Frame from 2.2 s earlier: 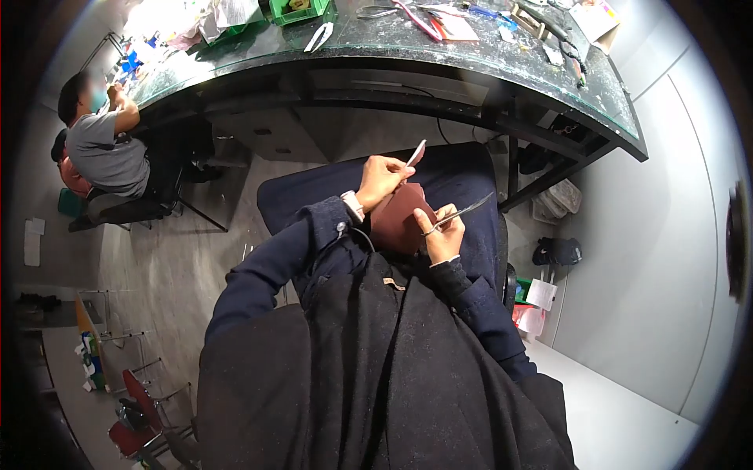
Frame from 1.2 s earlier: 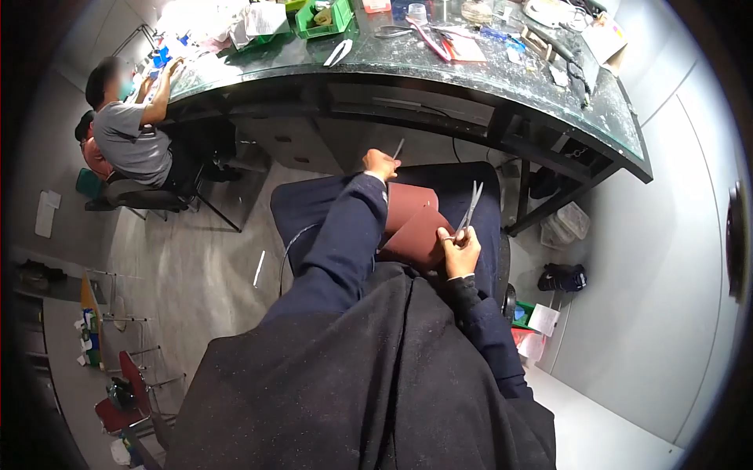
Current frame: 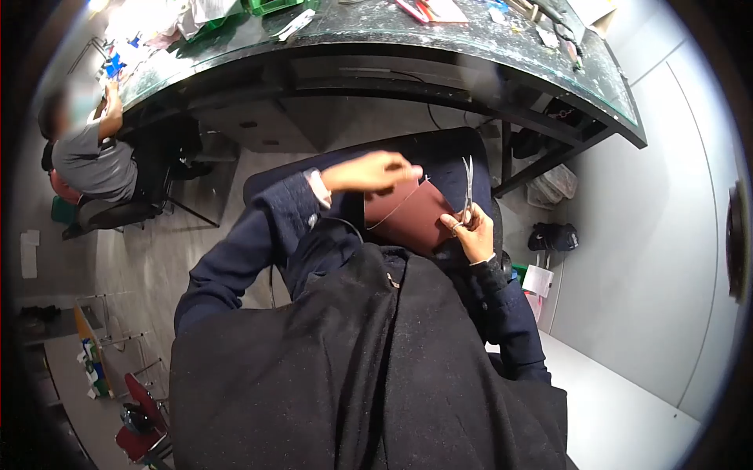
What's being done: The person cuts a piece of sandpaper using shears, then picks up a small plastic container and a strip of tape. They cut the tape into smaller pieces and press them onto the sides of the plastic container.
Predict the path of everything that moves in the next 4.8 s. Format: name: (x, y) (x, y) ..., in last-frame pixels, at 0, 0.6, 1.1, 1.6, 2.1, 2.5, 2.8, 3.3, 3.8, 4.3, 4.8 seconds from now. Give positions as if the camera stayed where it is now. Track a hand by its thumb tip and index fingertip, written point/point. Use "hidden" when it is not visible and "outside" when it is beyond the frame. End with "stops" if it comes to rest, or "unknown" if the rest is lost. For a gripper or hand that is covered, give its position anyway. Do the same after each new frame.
metal shears: (468, 192) (495, 216) (463, 222) (454, 226) (462, 229) (457, 233) (455, 234) (466, 228) (455, 234) (462, 224) (471, 236)
left hand: (417, 174)/(408, 181) (429, 203)/(437, 194) (431, 220)/(439, 218) (430, 230)/(433, 232) (431, 232)/(433, 233) (430, 236)/(432, 235) (428, 238)/(431, 238) (433, 237)/(434, 239) (433, 239)/(435, 239) (434, 233)/(436, 233) (424, 191)/(430, 191)
right hand: (444, 218)/(466, 223) (483, 246)/(488, 236) (467, 257)/(461, 252) (460, 258)/(463, 255) (459, 261)/(467, 259) (460, 263)/(465, 255) (457, 269)/(470, 257) (460, 262)/(461, 257) (464, 261)/(463, 260) (460, 258)/(458, 255) (468, 266)/(475, 259)

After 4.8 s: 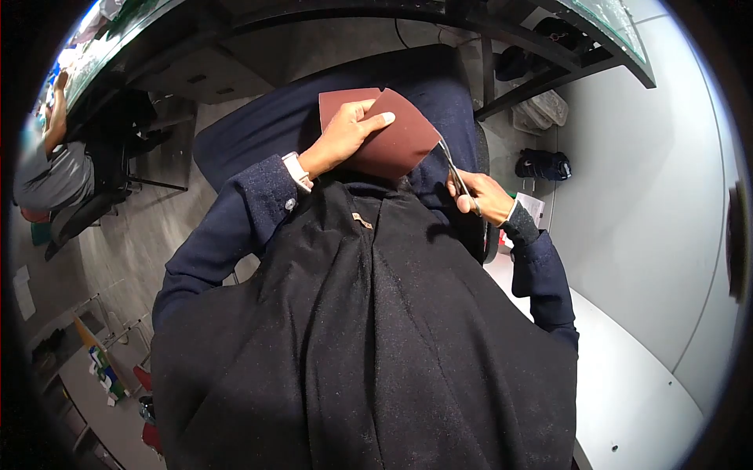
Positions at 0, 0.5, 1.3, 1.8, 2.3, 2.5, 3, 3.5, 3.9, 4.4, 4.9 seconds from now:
metal shears: (453, 168) (450, 165) (443, 176) (438, 178) (433, 179) (430, 181) (432, 183) (441, 193) (443, 184) (444, 184) (455, 160)
red-brown sandpaper roll: (384, 135) (386, 136) (394, 146) (401, 148) (397, 149) (396, 150) (394, 153) (371, 163) stops
narrow sandpaper strip: hidden hidden hidden hidden hidden hidden (426, 160) (435, 174) (428, 159) (369, 55) outside
left hand: (391, 117)/(399, 116) (397, 123)/(401, 118) (405, 147)/(403, 144) (411, 158)/(409, 158) (413, 171)/(413, 167) (413, 175)/(414, 172) (415, 176)/(413, 166) (430, 172)/(433, 164) (418, 180)/(438, 170) (412, 178)/(433, 167) outside
right hand: (452, 205)/(459, 194) (445, 208)/(462, 192) (439, 220)/(457, 196) (435, 223)/(446, 195) (429, 226)/(433, 192) (428, 229)/(430, 192) (426, 231)/(427, 204) (431, 229)/(453, 202) (435, 223)/(450, 198) (430, 213)/(447, 190) (449, 192)/(460, 187)

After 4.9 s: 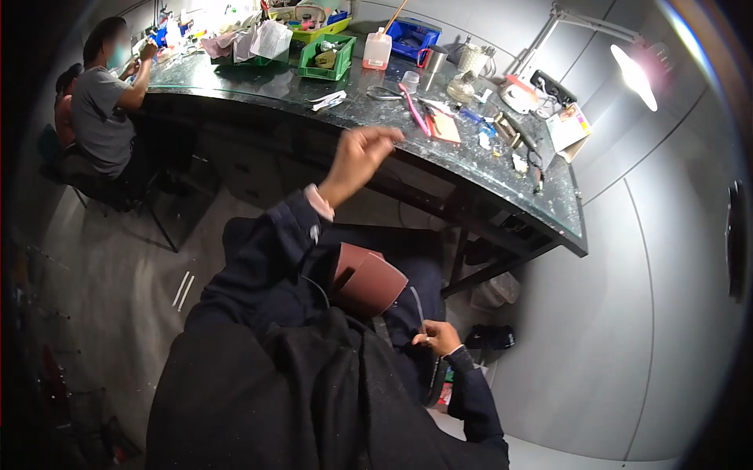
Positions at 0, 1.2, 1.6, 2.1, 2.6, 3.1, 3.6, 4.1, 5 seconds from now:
metal shears: (421, 317) (443, 301) (425, 304) (416, 303) (413, 305) (411, 309) (419, 306) (420, 314) (414, 318)
red-brown sandpaper roll: (367, 281) (374, 278) (377, 283) (378, 287) (378, 287) (377, 288) (388, 284) (387, 283) (386, 289)
narrow sandpaper strip: (382, 137) (329, 100) stops
left hand: (390, 144)/(400, 139) (396, 259)/(394, 256) (396, 273)/(397, 267) (399, 278)/(398, 272) (400, 279)/(398, 274) (398, 285)/(397, 281) (404, 259)/(401, 256) (399, 293)/(394, 291) (401, 309)/(396, 305)
right hand: (412, 339)/(420, 338) (430, 323)/(442, 319) (424, 333)/(432, 324) (415, 328)/(421, 316) (414, 332)/(423, 322) (410, 336)/(424, 322) (415, 330)/(429, 322) (412, 339)/(427, 328) (405, 346)/(421, 332)

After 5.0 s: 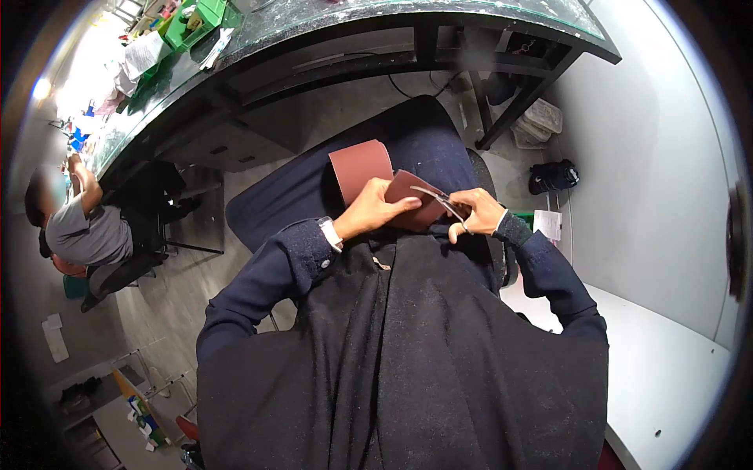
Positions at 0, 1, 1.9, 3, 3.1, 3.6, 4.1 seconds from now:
metal shears: (444, 201) (426, 209) (427, 213) (421, 199) (423, 204) (439, 217) (437, 199)
red-brown sandpaper roll: (388, 188) (393, 192) (412, 196) (382, 213) (386, 215) (365, 184) (341, 216)
long sandpaper strip: hidden hidden hidden (440, 173) (442, 179) (429, 160) (414, 139)
left hand: (419, 201)/(414, 197) (421, 224)/(421, 214) (416, 205)/(416, 186) (421, 178)/(427, 172) (422, 186)/(428, 177) (418, 220)/(431, 211) (390, 158)/(397, 148)
right hand: (445, 240)/(460, 213) (439, 246)/(449, 211) (436, 249)/(445, 216) (446, 219)/(454, 200) (446, 217)/(453, 199) (444, 235)/(453, 208) (445, 236)/(462, 183)

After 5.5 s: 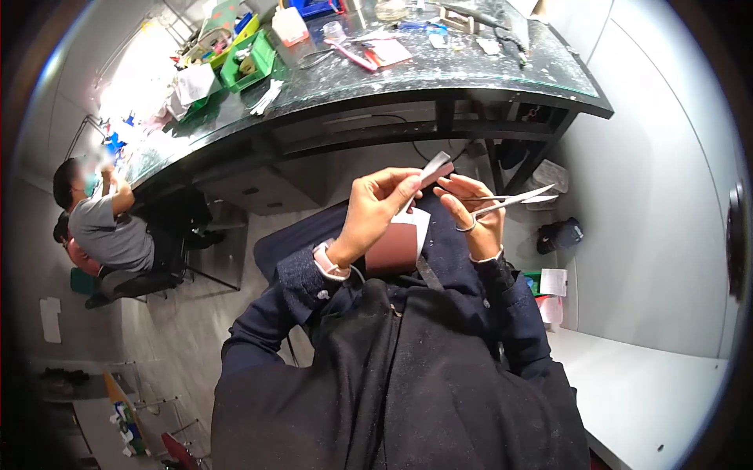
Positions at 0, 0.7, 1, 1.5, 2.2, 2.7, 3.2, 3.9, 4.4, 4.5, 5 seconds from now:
metal shears: (504, 202) (522, 202) (517, 203) (508, 208) (512, 207) (508, 207) (557, 197) (607, 194) (613, 219) (612, 221) (606, 226)
narrow sandpaper strip: (267, 96) (267, 96) (267, 96) (272, 90) (266, 83) (277, 80) (389, 41) (557, 154) (550, 167) stops
long sandpaper strip: (434, 170) (446, 200) (438, 213) (435, 233) (439, 229) (437, 230) (460, 209) (533, 186) (533, 192) (534, 194) (527, 197)
left hand: (416, 183)/(422, 176) (438, 213)/(445, 196) (425, 204)/(432, 208) (273, 102)/(267, 103) (261, 91)/(259, 83) (269, 90)/(267, 84) (370, 65)/(378, 55) (531, 166)/(539, 157) (524, 171)/(527, 179) (526, 172)/(529, 180) (535, 183)/(534, 183)
right hand: (446, 201)/(451, 179) (455, 197)/(467, 163) (452, 206)/(460, 182) (449, 214)/(456, 198) (453, 211)/(461, 199) (450, 212)/(460, 200) (485, 188)/(494, 175) (569, 163)/(569, 165) (559, 170)/(570, 169) (558, 173)/(570, 171) (551, 173)/(564, 169)

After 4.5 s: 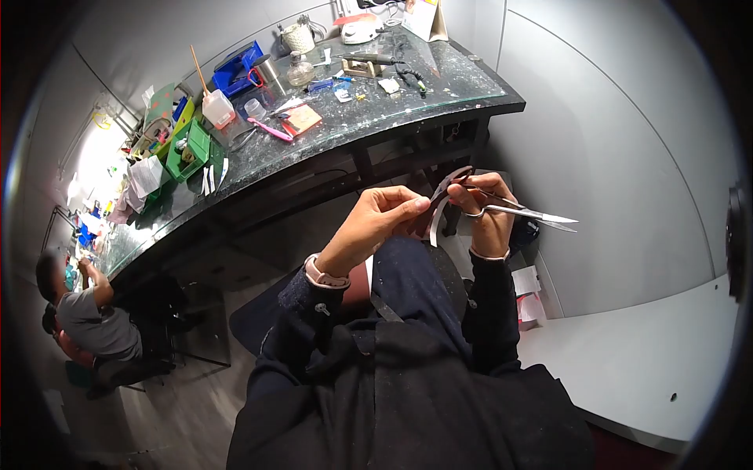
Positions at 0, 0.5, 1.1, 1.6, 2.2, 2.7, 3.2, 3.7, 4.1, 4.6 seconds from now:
metal shears: (525, 213) (518, 220) (511, 199) (507, 202) (507, 205) (500, 205) (506, 209) (509, 212) (503, 215) (493, 209)
narrow sandpaper strip: (445, 187) (442, 190) (444, 201) (439, 201) (430, 191) (423, 189) (407, 185) (410, 189) (435, 206) (436, 210)
long sandpaper strip: (437, 217) (430, 222) (443, 211) (436, 209) (436, 202) (437, 197) (428, 208) (416, 236) (432, 213) (433, 216)
left hand: (420, 201)/(429, 206) (432, 207)/(434, 207) (429, 212)/(433, 219) (431, 212)/(436, 224) (423, 202)/(431, 227) (426, 206)/(425, 226) (410, 196)/(425, 212) (409, 199)/(417, 224) (427, 212)/(432, 240) (433, 220)/(429, 244)
right hand: (453, 190)/(468, 183) (445, 193)/(460, 184) (453, 212)/(445, 172) (440, 207)/(440, 176) (440, 203)/(443, 175) (436, 199)/(437, 179) (442, 201)/(444, 186) (438, 216)/(437, 199) (437, 206)/(440, 189) (440, 210)/(433, 186)

